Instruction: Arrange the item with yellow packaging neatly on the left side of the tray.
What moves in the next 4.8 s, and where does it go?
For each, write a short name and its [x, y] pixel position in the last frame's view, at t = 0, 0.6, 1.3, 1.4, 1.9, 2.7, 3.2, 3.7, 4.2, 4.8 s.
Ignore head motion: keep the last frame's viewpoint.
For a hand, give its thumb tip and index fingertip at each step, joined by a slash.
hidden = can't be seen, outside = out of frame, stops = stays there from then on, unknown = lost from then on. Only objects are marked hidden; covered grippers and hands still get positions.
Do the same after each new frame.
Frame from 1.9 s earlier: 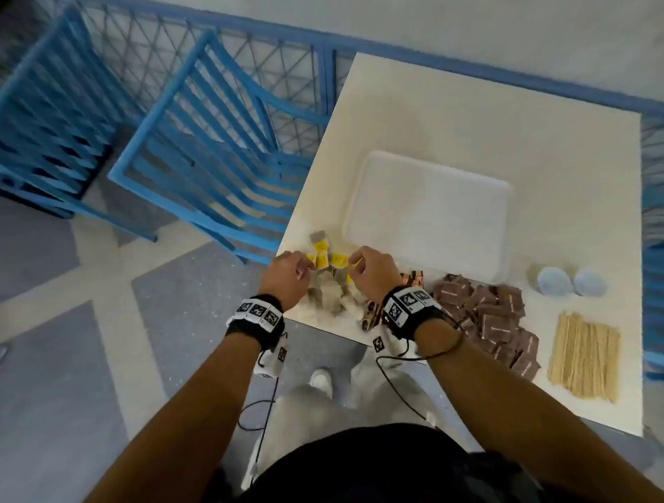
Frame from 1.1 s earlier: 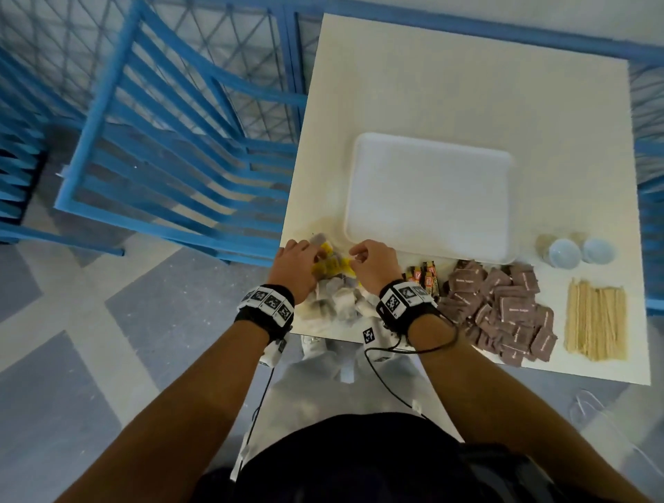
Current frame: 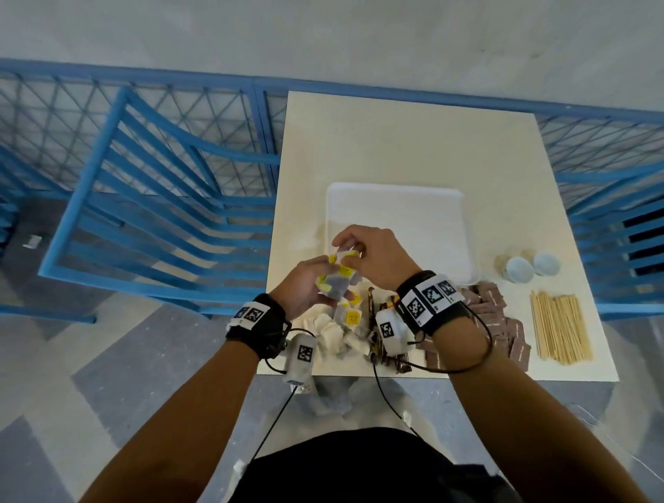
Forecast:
tea bag with yellow tag: hidden [361, 223] [368, 190] [366, 192] [345, 189] [338, 186] [338, 180] stops
tea bag with yellow tag: hidden hidden [350, 200] [348, 199] [316, 215] [313, 211] [325, 203] [336, 196] stops
tea bag with yellow tag: hidden hidden [337, 208] [336, 208] [304, 223] [301, 219] [309, 212] [317, 210] [306, 219] [308, 219]
left hand: [341, 273]/[351, 272] [361, 230]/[363, 228] [361, 206]/[359, 211] [361, 204]/[358, 211] [322, 219]/[324, 228] [316, 219]/[320, 224] [324, 210]/[325, 219] [333, 204]/[333, 216] [313, 216]/[317, 223] [312, 218]/[312, 225]
right hand: [347, 261]/[338, 246] [369, 215]/[368, 207] [369, 194]/[374, 190] [365, 199]/[370, 199] [344, 194]/[349, 196] [335, 194]/[346, 196] [331, 193]/[332, 196] [336, 197]/[339, 200] [342, 199]/[344, 202] [338, 201]/[346, 199]

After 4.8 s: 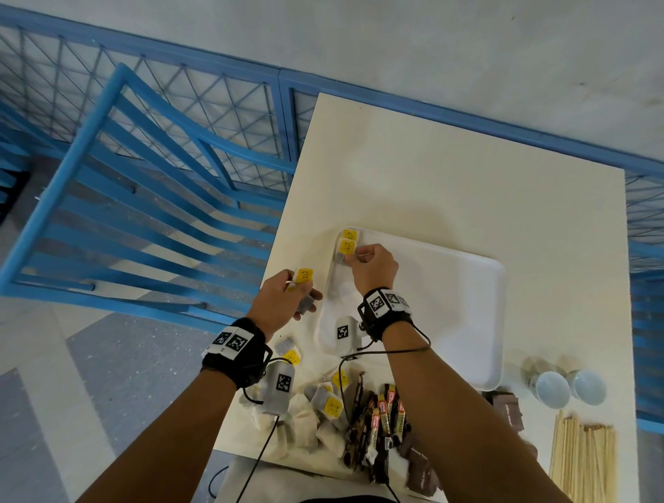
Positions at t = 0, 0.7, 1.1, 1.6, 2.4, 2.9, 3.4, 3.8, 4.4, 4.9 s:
tea bag with yellow tag: [304, 277] [315, 272] [323, 266] [341, 262] stops
tea bag with yellow tag: hidden hidden [308, 308] [303, 305] [299, 292] [311, 291] [318, 280] [327, 279] [340, 274] [340, 275]
left hand: [307, 281]/[307, 287] [320, 276]/[319, 288] [319, 281]/[319, 292] [306, 301]/[311, 294] [307, 300]/[309, 292] [303, 277]/[307, 288] [309, 288]/[312, 294] [308, 292]/[312, 294] [300, 301]/[306, 303] [295, 303]/[303, 303]
right hand: [347, 254]/[357, 253] [325, 269]/[326, 271] [329, 264]/[332, 264] [346, 269]/[347, 270] [334, 266]/[337, 260] [317, 276]/[319, 275] [323, 271]/[326, 270] [329, 288]/[333, 288] [344, 281]/[352, 281] [344, 283]/[348, 283]

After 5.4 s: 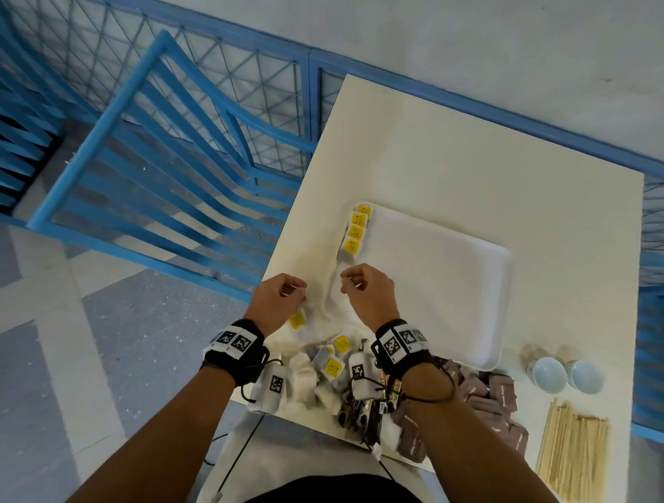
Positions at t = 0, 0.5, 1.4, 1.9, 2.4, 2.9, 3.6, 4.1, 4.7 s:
tea bag with yellow tag: hidden hidden hidden hidden hidden [342, 348] [335, 324] [343, 275] [348, 260]
tea bag with yellow tag: hidden hidden hidden hidden [326, 323] [302, 315] [304, 304] [318, 280] [298, 276]
left hand: [299, 289]/[303, 287] [300, 321]/[286, 302] [306, 316]/[309, 312] [332, 336]/[332, 322] [327, 329]/[325, 325] [306, 323]/[310, 318] [316, 307]/[319, 304] [334, 288]/[333, 290] [305, 286]/[308, 280]
right hand: [346, 279]/[343, 278] [328, 358]/[333, 346] [341, 345]/[338, 340] [342, 323]/[336, 317] [333, 316]/[333, 311] [342, 346]/[347, 340] [335, 324]/[337, 321] [345, 280]/[351, 280] [351, 266]/[354, 265]

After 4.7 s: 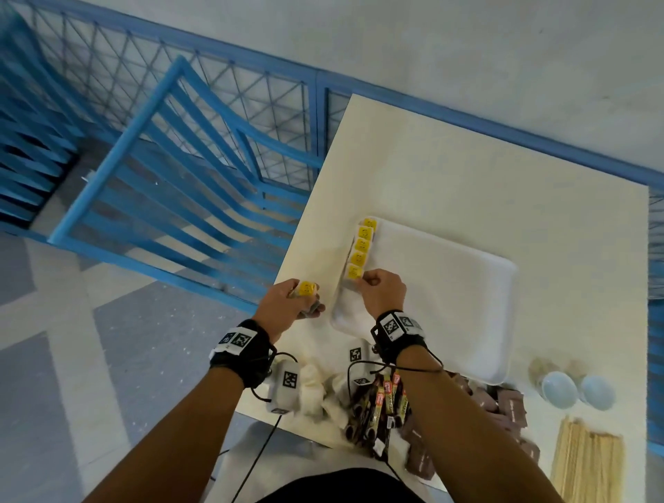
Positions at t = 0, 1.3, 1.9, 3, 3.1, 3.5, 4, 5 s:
tea bag with yellow tag: [306, 289] [319, 282] [348, 267] [350, 278] stops
tea bag with yellow tag: hidden hidden [312, 292] [307, 289] [307, 289] [310, 289] [329, 286] [347, 289]
left hand: [312, 299]/[315, 293] [326, 295]/[323, 295] [320, 298]/[322, 296] [314, 301]/[314, 294] [314, 300]/[313, 293] [319, 298]/[315, 293] [316, 295]/[315, 293] [306, 297]/[304, 293]
right hand: [358, 279]/[361, 278] [327, 279]/[330, 280] [347, 271]/[351, 273] [356, 279]/[365, 277] [358, 278]/[364, 276] [325, 295]/[327, 294] [330, 291]/[336, 291] [350, 296]/[356, 297]

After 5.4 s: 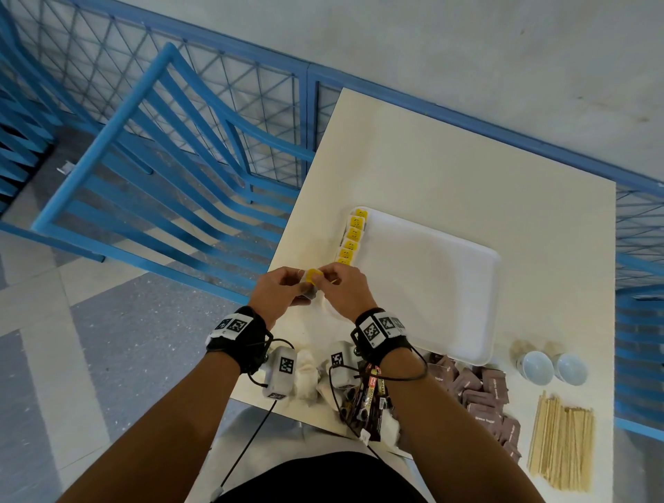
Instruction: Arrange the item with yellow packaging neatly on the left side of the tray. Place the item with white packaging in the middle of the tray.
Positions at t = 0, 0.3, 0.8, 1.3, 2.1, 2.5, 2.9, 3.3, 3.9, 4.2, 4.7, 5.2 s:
tea bag with yellow tag: [311, 276] [315, 272] [341, 282] stops
white tea bag: hidden hidden hidden hidden hidden hidden [345, 345] [342, 332] [335, 324] [335, 322] [337, 305] [331, 307]
white tea bag: hidden hidden hidden hidden hidden hidden [307, 347] [306, 334] [314, 323] [317, 322] [315, 331] [306, 330]
left hand: [309, 286]/[306, 281] [311, 284]/[307, 287] [297, 294]/[303, 294] [291, 300]/[298, 300] [321, 380]/[312, 350] [308, 360]/[311, 356] [314, 344]/[311, 341] [309, 327]/[309, 326] [319, 318]/[320, 318] [326, 324]/[324, 315] [319, 312]/[323, 310] [326, 303]/[326, 311]
right hand: [316, 273]/[318, 275] [321, 270]/[324, 269] [344, 291]/[346, 290] [341, 296]/[346, 294] [338, 375]/[334, 352] [346, 369]/[337, 358] [348, 351]/[349, 344] [347, 334]/[350, 332] [337, 332]/[343, 331] [338, 324]/[347, 329] [340, 317]/[341, 316] [339, 309]/[339, 308]

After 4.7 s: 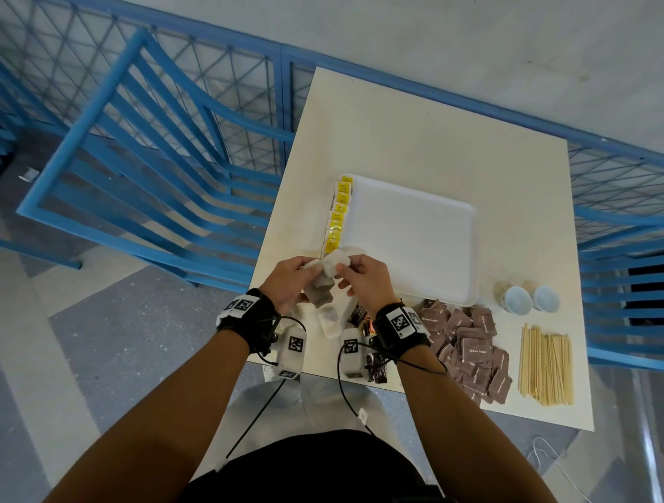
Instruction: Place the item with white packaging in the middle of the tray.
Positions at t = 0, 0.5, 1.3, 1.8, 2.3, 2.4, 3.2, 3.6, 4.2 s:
white tea bag: [317, 284] [310, 282] [305, 270] [297, 264] [298, 259] [300, 258] [344, 238] [365, 208] [367, 183]
white tea bag: hidden hidden hidden hidden hidden hidden [322, 247] [338, 219] [324, 220]
left hand: [319, 266]/[323, 265] [327, 254]/[326, 265] [306, 271]/[310, 269] [298, 271]/[303, 266] [300, 266]/[303, 260] [304, 265]/[302, 257] [337, 245]/[335, 255] [351, 213]/[349, 225] [326, 223]/[330, 227]
right hand: [340, 268]/[340, 268] [338, 260]/[338, 261] [342, 260]/[345, 260] [335, 258]/[339, 258] [335, 258]/[341, 257] [337, 256]/[345, 253] [352, 231]/[353, 232] [364, 208]/[369, 208] [370, 188]/[370, 190]

